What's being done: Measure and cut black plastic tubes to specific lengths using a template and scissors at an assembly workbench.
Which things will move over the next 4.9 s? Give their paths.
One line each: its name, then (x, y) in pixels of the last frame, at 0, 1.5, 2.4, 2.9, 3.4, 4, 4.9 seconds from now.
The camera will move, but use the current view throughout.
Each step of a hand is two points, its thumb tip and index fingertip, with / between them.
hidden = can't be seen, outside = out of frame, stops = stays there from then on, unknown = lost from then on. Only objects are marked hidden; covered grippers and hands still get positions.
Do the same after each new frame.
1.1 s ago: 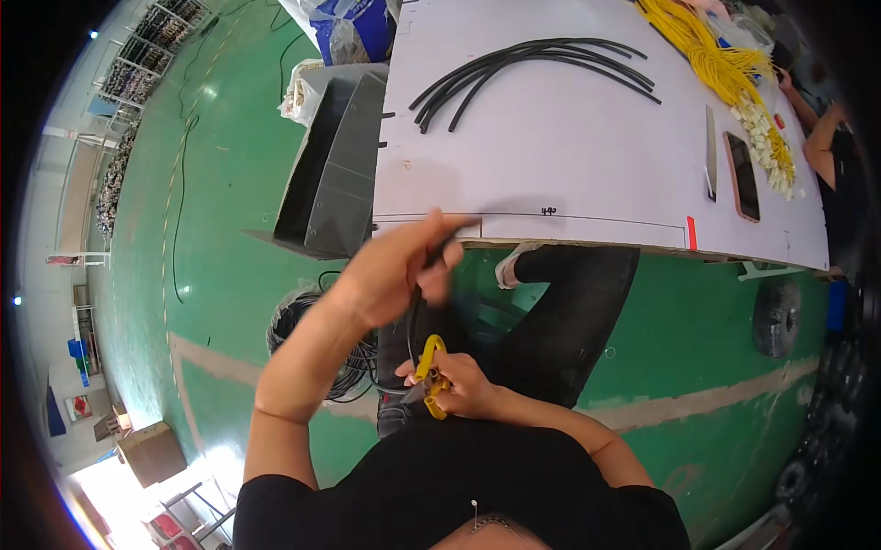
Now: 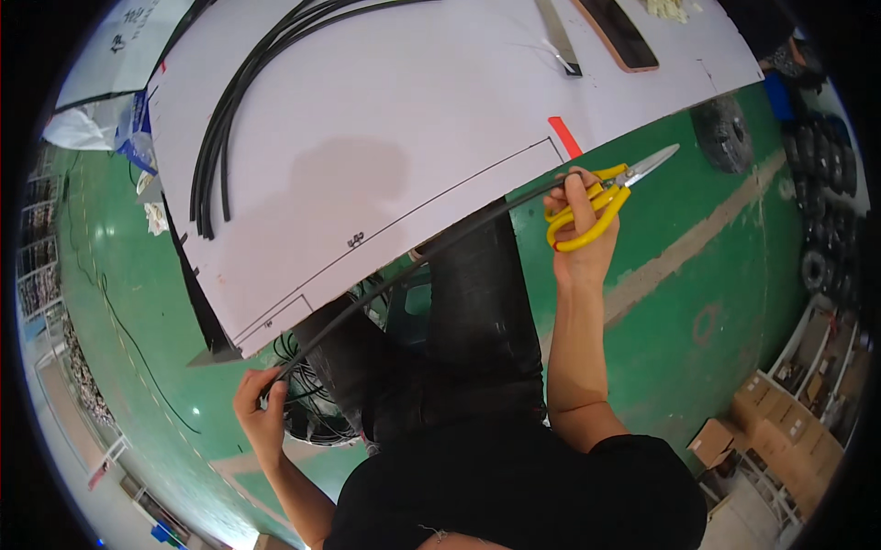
yellow-handled scissors: (606, 197) (594, 197) (620, 175) (630, 55) (279, 240) (248, 237) (513, 201)
long black plastic tube: (410, 267) (412, 268) (378, 282) (237, 215) (174, 146) (162, 163) (344, 282)
left hand: (281, 384)/(279, 374) (251, 389)/(251, 385) (256, 360)/(254, 352) (202, 324)/(208, 321) (181, 245)/(197, 244) (182, 245)/(200, 247) (269, 372)/(270, 362)
right hand: (575, 181)/(576, 173) (566, 181)/(566, 179) (616, 153)/(607, 155) (609, 22)/(604, 33) (264, 253)/(303, 263) (239, 261)/(272, 252) (482, 181)/(459, 179)

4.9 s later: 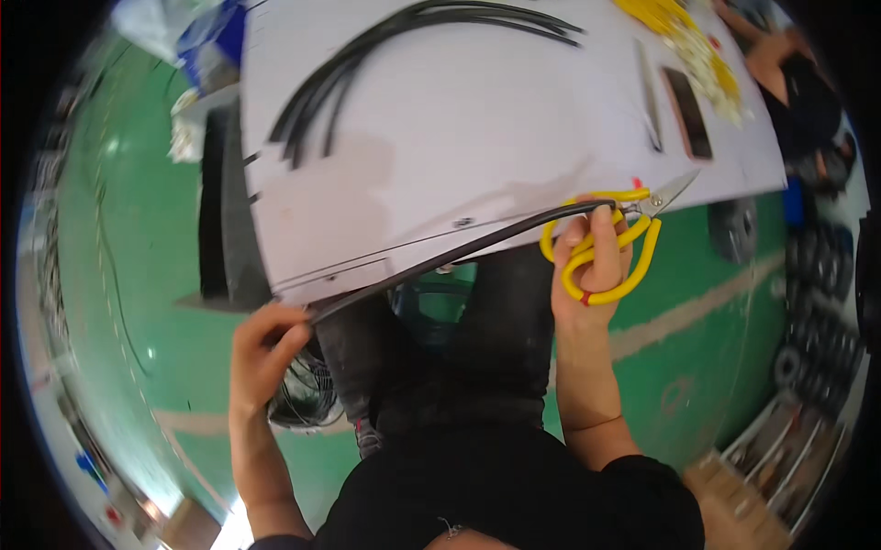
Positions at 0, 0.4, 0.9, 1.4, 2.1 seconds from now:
yellow-handled scissors: (619, 234) (650, 247) (645, 245) (644, 247) (661, 245)
long black plastic tube: (447, 257) (485, 259) (483, 259) (482, 262) (446, 267)
left hand: (306, 330)/(308, 320) (272, 331)/(269, 328) (263, 332)/(259, 331) (260, 330)/(256, 329) (281, 313)/(280, 303)
right hand: (601, 211)/(581, 203) (636, 227)/(635, 231) (631, 227)/(627, 226) (633, 227)/(627, 228) (655, 226)/(652, 223)

